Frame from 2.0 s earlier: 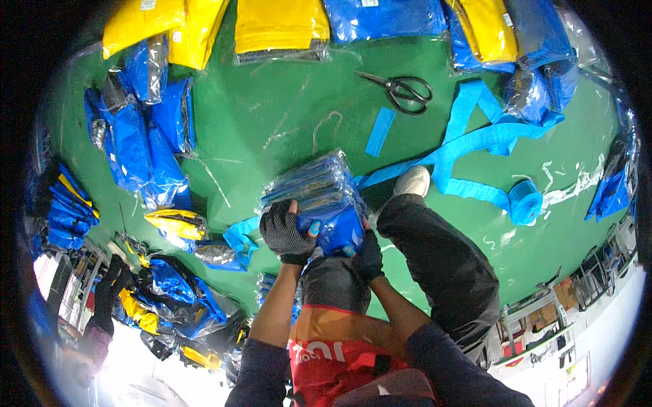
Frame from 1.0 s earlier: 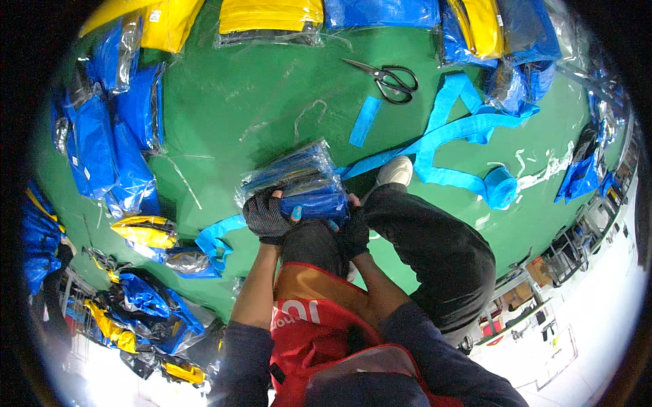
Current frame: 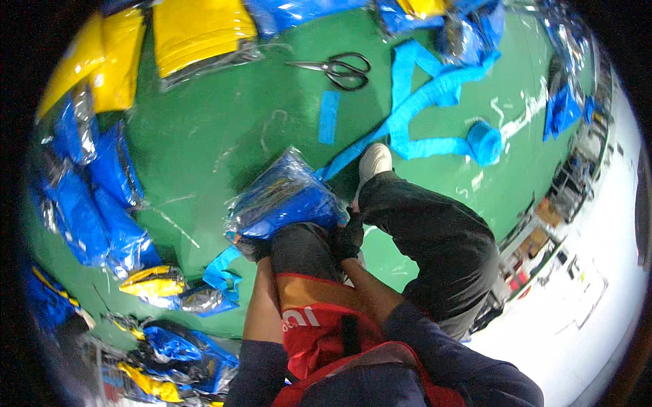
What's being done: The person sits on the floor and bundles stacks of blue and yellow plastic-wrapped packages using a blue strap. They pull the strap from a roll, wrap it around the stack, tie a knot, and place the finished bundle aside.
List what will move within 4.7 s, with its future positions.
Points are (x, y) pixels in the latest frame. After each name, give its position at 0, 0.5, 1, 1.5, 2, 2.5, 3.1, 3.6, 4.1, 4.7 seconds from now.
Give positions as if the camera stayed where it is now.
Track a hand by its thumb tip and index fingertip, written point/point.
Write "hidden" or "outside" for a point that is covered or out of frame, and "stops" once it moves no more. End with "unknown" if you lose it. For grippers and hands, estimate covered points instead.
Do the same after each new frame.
long light-blue strap: (399, 120) (395, 115) (395, 123) (342, 228) (322, 193) (355, 250) (316, 213) (286, 207) (298, 166) (329, 164)
left hand: (238, 232)/(233, 230) (222, 242)/(222, 233) (240, 238)/(235, 234) (335, 309)/(320, 299) (371, 335)/(363, 320) (306, 309)/(304, 304) (282, 308)/(268, 305) (301, 308)/(301, 299) (326, 256)/(326, 251) (344, 245)/(338, 242)
right hand: (338, 208)/(351, 195) (346, 176)/(354, 170) (381, 163)/(370, 156) (334, 294)/(302, 282) (313, 168)/(295, 170) (475, 250)/(477, 241) (350, 289)/(331, 273) (283, 257)/(258, 253) (235, 172)/(222, 159) (266, 159)/(271, 143)

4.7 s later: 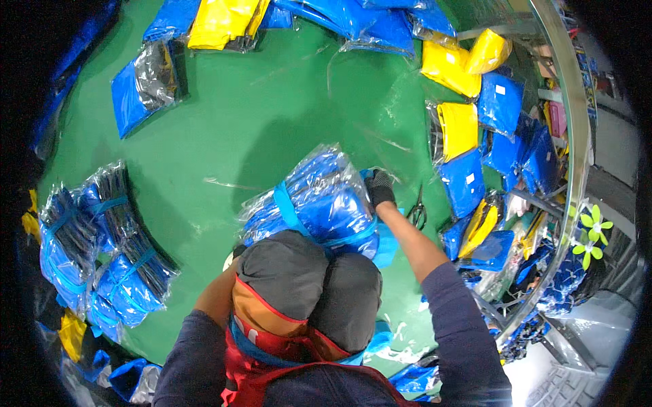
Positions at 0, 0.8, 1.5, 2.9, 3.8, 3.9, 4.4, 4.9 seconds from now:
stack of blue plastic-wrapped packages: (314, 203) (308, 201) (317, 192) (287, 201) (308, 180) stops
long light-blue strap: (301, 226) (287, 208) (309, 206) (296, 262) (310, 171) (302, 172) (292, 177) (312, 165)
left hand: (262, 270)/(257, 263) (263, 274)/(258, 266) (248, 197)/(245, 183) (207, 275)/(211, 270) (290, 177)/(294, 172) (289, 165)/(290, 163) (288, 154)/(273, 157) (246, 209)/(243, 213)
right hand: (365, 173)/(370, 175) (345, 171)/(354, 158) (396, 154)/(385, 157) (359, 207)/(366, 200) (312, 137)/(302, 130) (313, 147)/(304, 141) (304, 178)/(305, 177) (319, 164)/(316, 164)

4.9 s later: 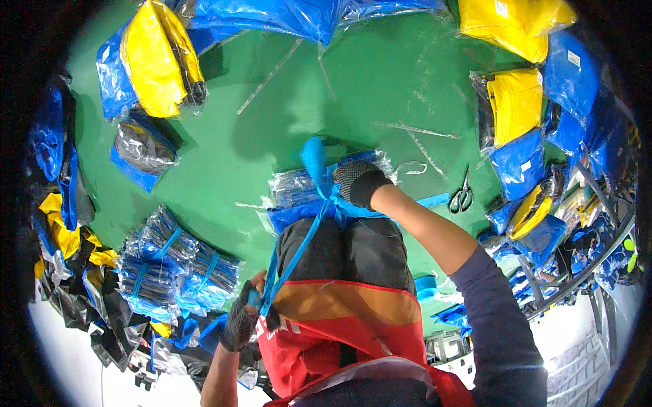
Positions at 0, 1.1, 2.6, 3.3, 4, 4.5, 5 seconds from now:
long light-blue strap: (326, 201) (335, 189) (358, 257) (333, 276) (286, 253) (267, 233) (307, 200)
left hand: (266, 301)/(270, 278) (312, 187)/(311, 180) (276, 209)/(275, 206) (275, 188)/(275, 182) (288, 229)/(291, 232) (213, 264)/(211, 257) (259, 241)/(260, 238)
right hand: (340, 181)/(339, 175) (346, 185)/(342, 167) (336, 298)/(343, 286) (257, 240)/(262, 229) (269, 210)/(270, 201) (252, 238)/(255, 219) (271, 213)/(286, 216)

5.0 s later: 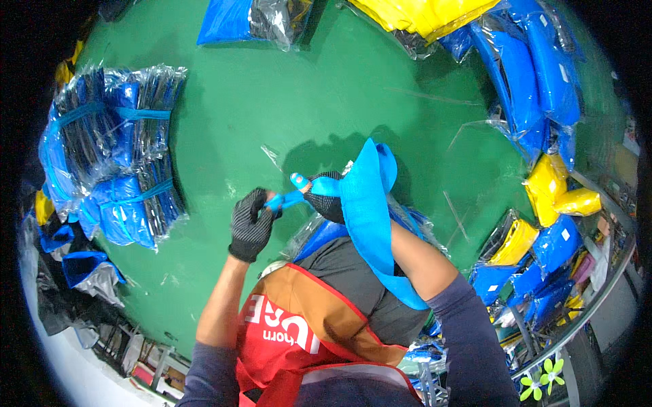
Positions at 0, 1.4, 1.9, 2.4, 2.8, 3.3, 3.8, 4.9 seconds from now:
long light-blue strap: (362, 209) (347, 211) (350, 211) (342, 206) (341, 202) (340, 220) (363, 182) (279, 236)
left hand: (272, 208)/(272, 206) (318, 174)/(322, 180) (274, 194)/(273, 215) (320, 215)/(317, 206) (307, 208)/(305, 204) (318, 210)/(321, 202) (322, 218)/(309, 220) (181, 241)/(195, 236)
right hand: (302, 191)/(311, 206) (300, 241)/(303, 246) (308, 214)/(303, 223) (311, 214)/(297, 208) (305, 226)/(293, 215) (309, 255)/(301, 246) (322, 169)/(315, 166) (323, 198)/(323, 203)

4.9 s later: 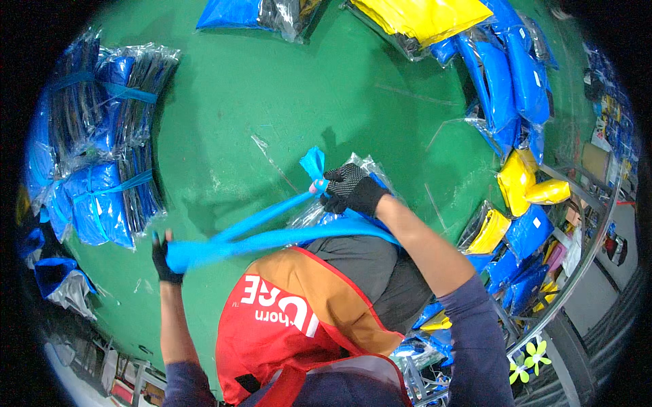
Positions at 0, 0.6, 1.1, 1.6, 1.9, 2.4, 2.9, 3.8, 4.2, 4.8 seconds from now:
long light-blue strap: (265, 229) (306, 173) (319, 198) (325, 204) (324, 202) (326, 203) (322, 204) (311, 214) (312, 209) (293, 234)
left hand: (159, 239)/(174, 233) (316, 199)/(321, 193) (317, 192)/(321, 183) (324, 192)/(322, 188) (318, 181)/(331, 165) (320, 195)/(323, 186) (321, 194)/(332, 183) (309, 197)/(314, 188) (317, 171)/(318, 167) (329, 157)/(318, 166)
right hand: (315, 186)/(313, 192) (319, 203)/(325, 200) (327, 183)/(327, 172) (337, 193)/(334, 186) (335, 194)/(331, 184) (337, 195)/(327, 182) (335, 193)/(333, 188) (332, 199)/(327, 187) (336, 213)/(334, 211) (314, 233)/(317, 232)

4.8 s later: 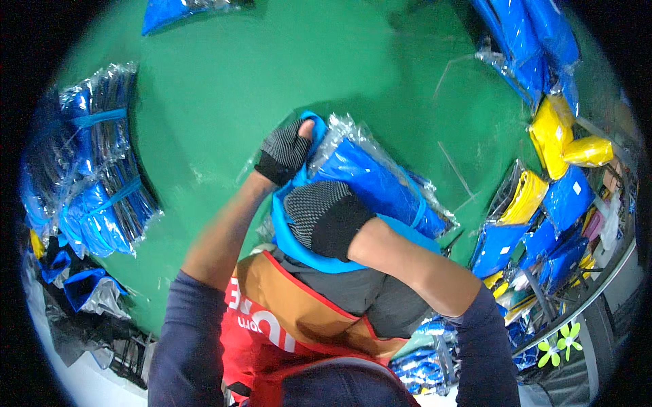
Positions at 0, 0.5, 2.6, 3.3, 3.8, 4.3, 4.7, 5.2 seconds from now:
long light-blue strap: (285, 219) (287, 207) (379, 314) stops
left hand: (310, 124)/(304, 137) (299, 133)/(293, 124) (263, 337)/(261, 314) (240, 332)/(236, 310) (232, 337)/(267, 289) (249, 316)/(237, 311) (242, 329)/(245, 291) (241, 349)/(267, 296)
right hand: (289, 222)/(298, 219) (295, 224)/(301, 220) (282, 370)/(285, 362) (265, 357)/(260, 355) (253, 331)/(254, 334) (278, 341)/(270, 325) (258, 344)/(255, 330) (248, 338)/(256, 342)

